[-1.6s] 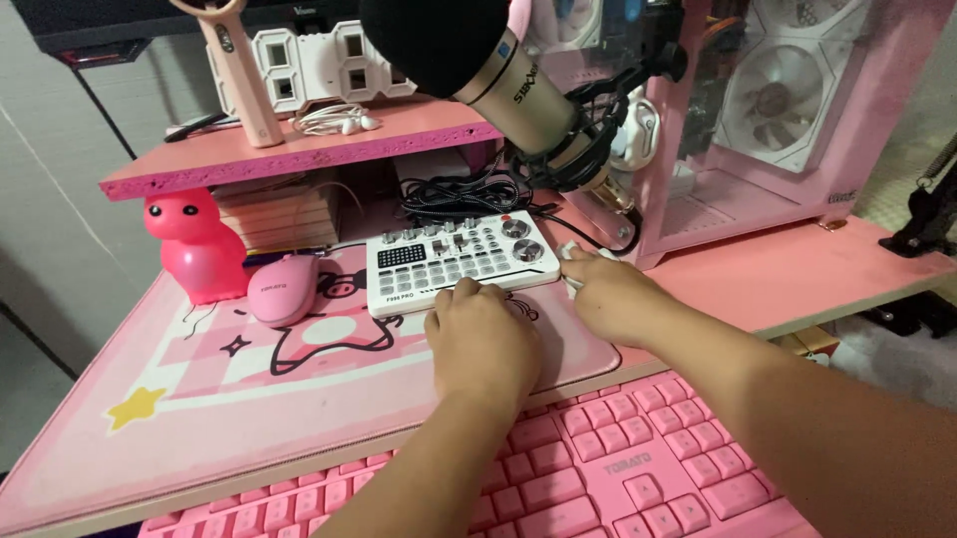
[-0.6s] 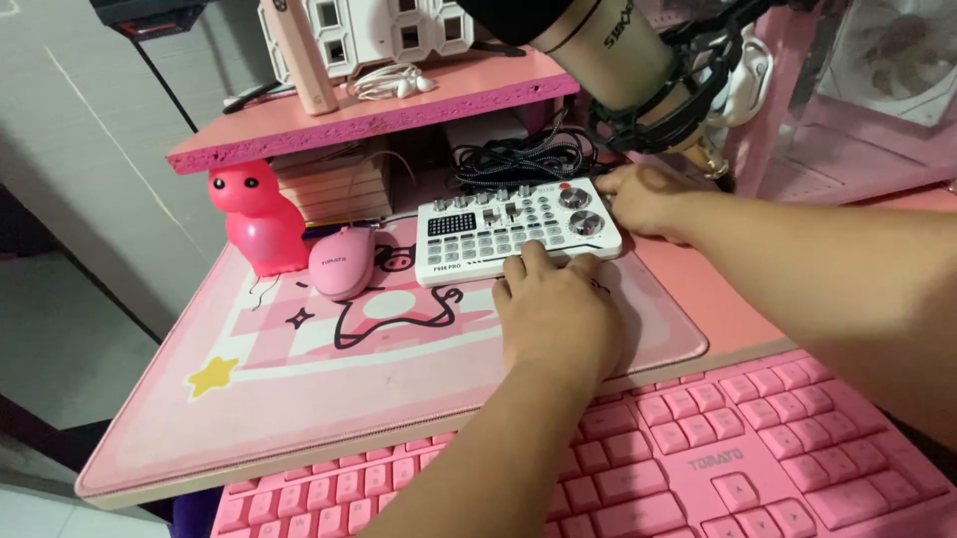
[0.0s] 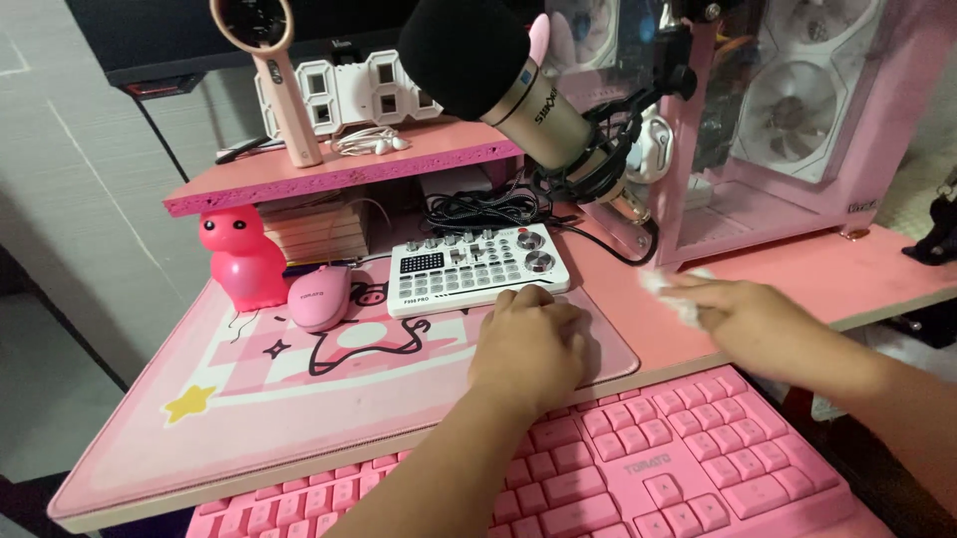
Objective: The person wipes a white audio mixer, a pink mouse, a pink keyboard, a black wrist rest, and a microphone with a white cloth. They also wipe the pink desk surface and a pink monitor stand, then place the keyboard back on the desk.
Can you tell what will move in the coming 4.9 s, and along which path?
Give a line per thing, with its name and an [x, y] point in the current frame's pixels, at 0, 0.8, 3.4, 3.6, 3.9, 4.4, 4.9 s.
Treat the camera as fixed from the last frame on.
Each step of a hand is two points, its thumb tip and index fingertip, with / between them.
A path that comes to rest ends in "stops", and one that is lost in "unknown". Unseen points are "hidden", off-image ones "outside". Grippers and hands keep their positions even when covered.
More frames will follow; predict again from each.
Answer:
pink keyboard: [538, 493] [538, 493] [477, 466] [419, 429] [378, 315] [392, 306] [387, 307]
white cloth: [673, 294] [667, 296] hidden [881, 327] [787, 268] [778, 236] [747, 254]
left hand: [579, 329]/[582, 326] [619, 333]/[596, 309] [34, 512]/[115, 486] [40, 450]/[104, 445] [10, 347]/[109, 365] outside/[151, 363] [80, 266]/[105, 280]
right hand: [687, 312]/[654, 289] [656, 316]/[649, 293] unknown

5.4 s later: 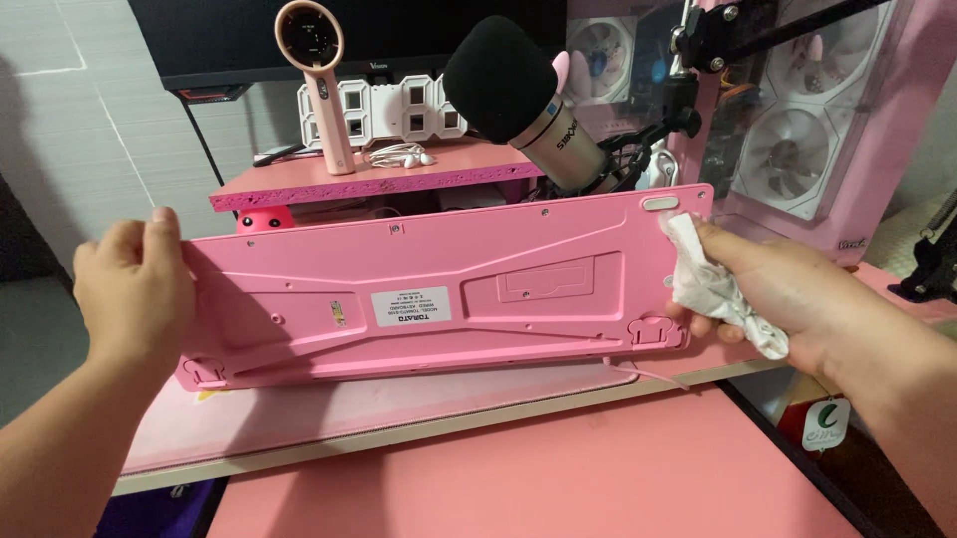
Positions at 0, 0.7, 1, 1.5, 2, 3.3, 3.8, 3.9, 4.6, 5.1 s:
pink keyboard: [419, 291] [408, 281] [418, 277] [416, 286] [421, 290] [463, 302] stops
white cloth: [713, 287] [707, 265] [702, 264] [698, 297] [682, 379] [708, 378] [706, 362] [706, 359] [751, 470] [736, 336]
left hand: [156, 214]/[169, 245] [412, 363]/[366, 205] [452, 355]/[462, 228] [485, 370]/[482, 246] [492, 373]/[497, 249] [517, 383]/[548, 253] [523, 379]/[546, 250] [518, 377]/[545, 249] [527, 379]/[546, 249] [466, 309]/[463, 210]
right hand: [685, 216]/[671, 292] [686, 184]/[678, 253] [681, 199]/[675, 251] [674, 258]/[680, 292] [677, 331]/[700, 299] [690, 337]/[696, 327] [694, 351]/[679, 343] [695, 349]/[669, 347] [744, 395]/[725, 369] [721, 282]/[706, 272]

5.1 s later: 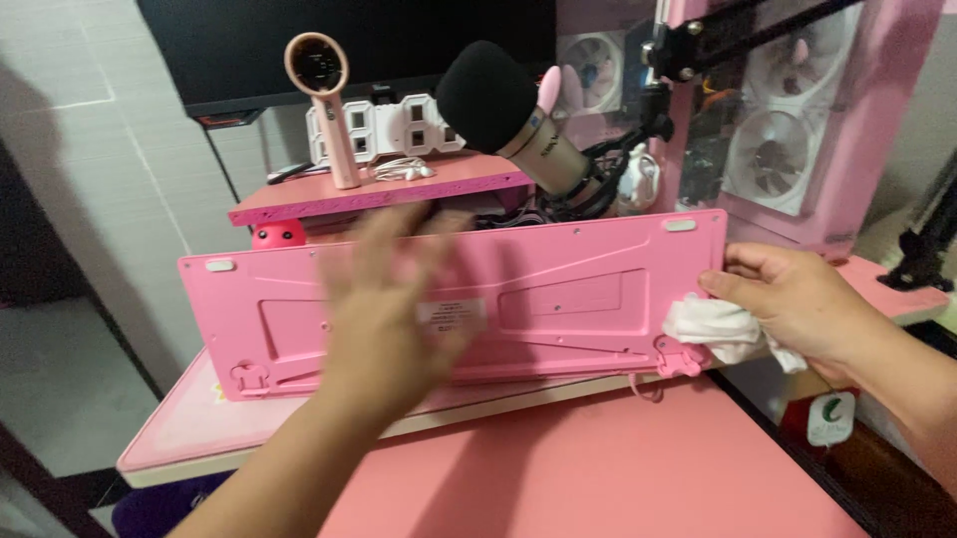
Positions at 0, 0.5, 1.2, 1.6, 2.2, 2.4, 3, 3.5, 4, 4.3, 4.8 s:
white cloth: [721, 329] [720, 327] [713, 331] [715, 327] [717, 324] [583, 408] [526, 317] [572, 335] [758, 386] [601, 444] [567, 425]
left hand: [456, 315]/[446, 222] [241, 360]/[231, 350] [240, 383]/[225, 355] [202, 265]/[231, 300] [209, 295]/[231, 333] [204, 306]/[218, 347] [222, 309]/[218, 346] [217, 310]/[211, 349] [218, 310]/[208, 350] [221, 309]/[210, 348] [220, 313]/[218, 349]
right hand: [702, 277]/[689, 268] [704, 277]/[688, 261] [700, 280]/[686, 258] [704, 280]/[689, 253] [742, 277]/[738, 267] [620, 424]/[602, 371] [563, 336]/[517, 306] [609, 363]/[572, 321] [771, 403]/[754, 361] [590, 472]/[603, 415] [588, 443]/[566, 421]

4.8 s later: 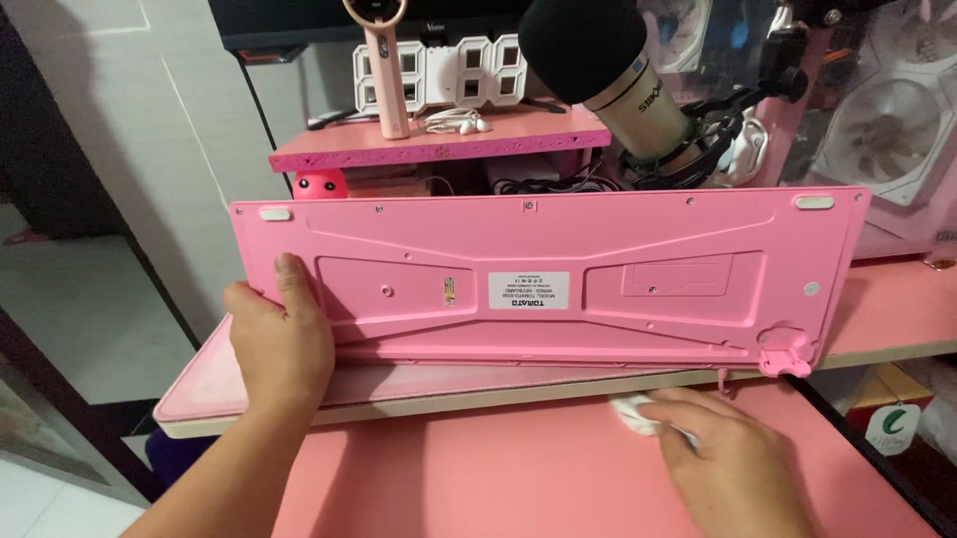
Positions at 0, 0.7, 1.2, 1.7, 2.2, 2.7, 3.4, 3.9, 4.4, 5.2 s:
white cloth: [640, 414] [521, 415] [433, 416] [488, 421] [539, 409] [642, 404] [649, 431] [292, 468] [537, 421] hidden
right hand: [664, 436]/[638, 409] [350, 482]/[384, 448] [399, 477]/[414, 413] [461, 493]/[469, 414] [514, 459]/[527, 395] [606, 454]/[627, 394] [601, 519]/[631, 425] outside/[270, 476] [514, 444]/[529, 411] [382, 453]/[421, 455]

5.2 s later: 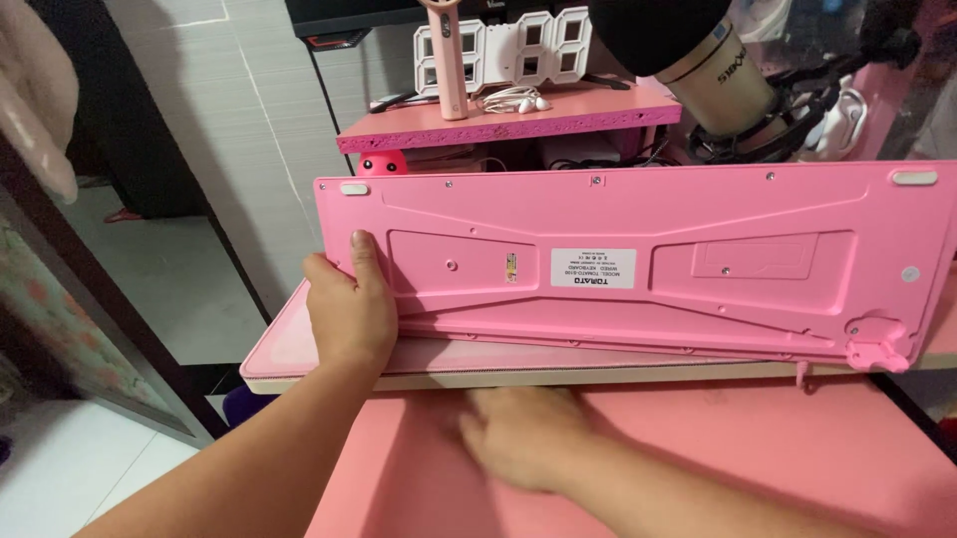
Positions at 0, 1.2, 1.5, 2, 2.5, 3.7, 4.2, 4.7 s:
white cloth: hidden [559, 419] [638, 394] [549, 417] [515, 426] [551, 464] [707, 406] [679, 411]
right hand: [444, 428]/[480, 433] [573, 514]/[540, 428] [621, 461]/[610, 400] [550, 499]/[537, 416] [515, 512]/[505, 426] outside/[535, 469] [651, 460]/[672, 397] [639, 450]/[647, 395]

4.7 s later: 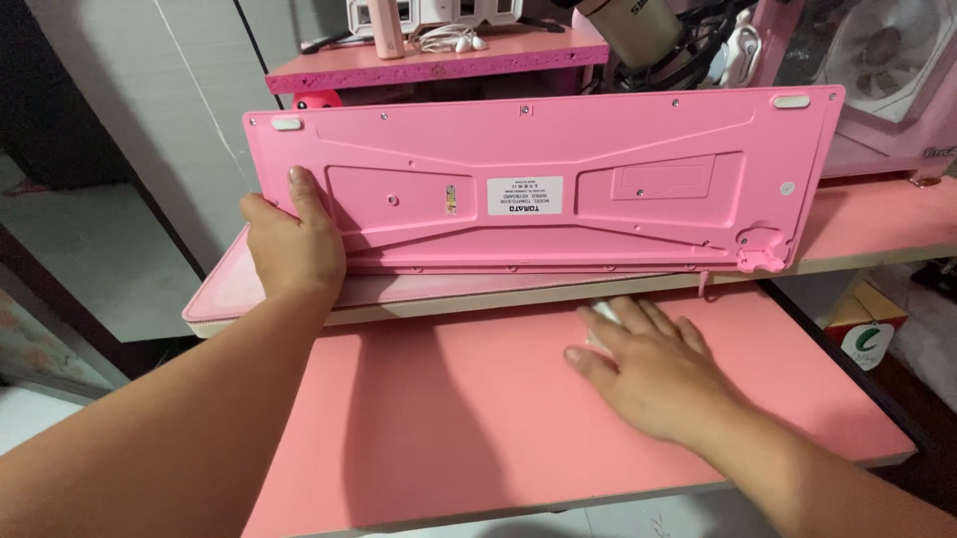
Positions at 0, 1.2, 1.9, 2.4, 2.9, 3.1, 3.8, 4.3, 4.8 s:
white cloth: [603, 323] [458, 340] [551, 336] [507, 344] [596, 317] [435, 351] [587, 354] [776, 337] [847, 288]
left hand: [295, 172]/[282, 206] [293, 176]/[291, 212] [302, 177]/[284, 205] [301, 172]/[285, 201] [304, 173]/[292, 201] [301, 173]/[291, 202] [303, 173]/[281, 199] [302, 175]/[290, 210] [275, 178]/[279, 214]
right hand: [567, 357]/[577, 314] [446, 412]/[442, 351] [533, 362]/[532, 328] [488, 426]/[493, 348] [546, 345]/[573, 313] [417, 425]/[427, 354] [566, 434]/[572, 358] [745, 388]/[734, 339] [856, 273]/[846, 254]

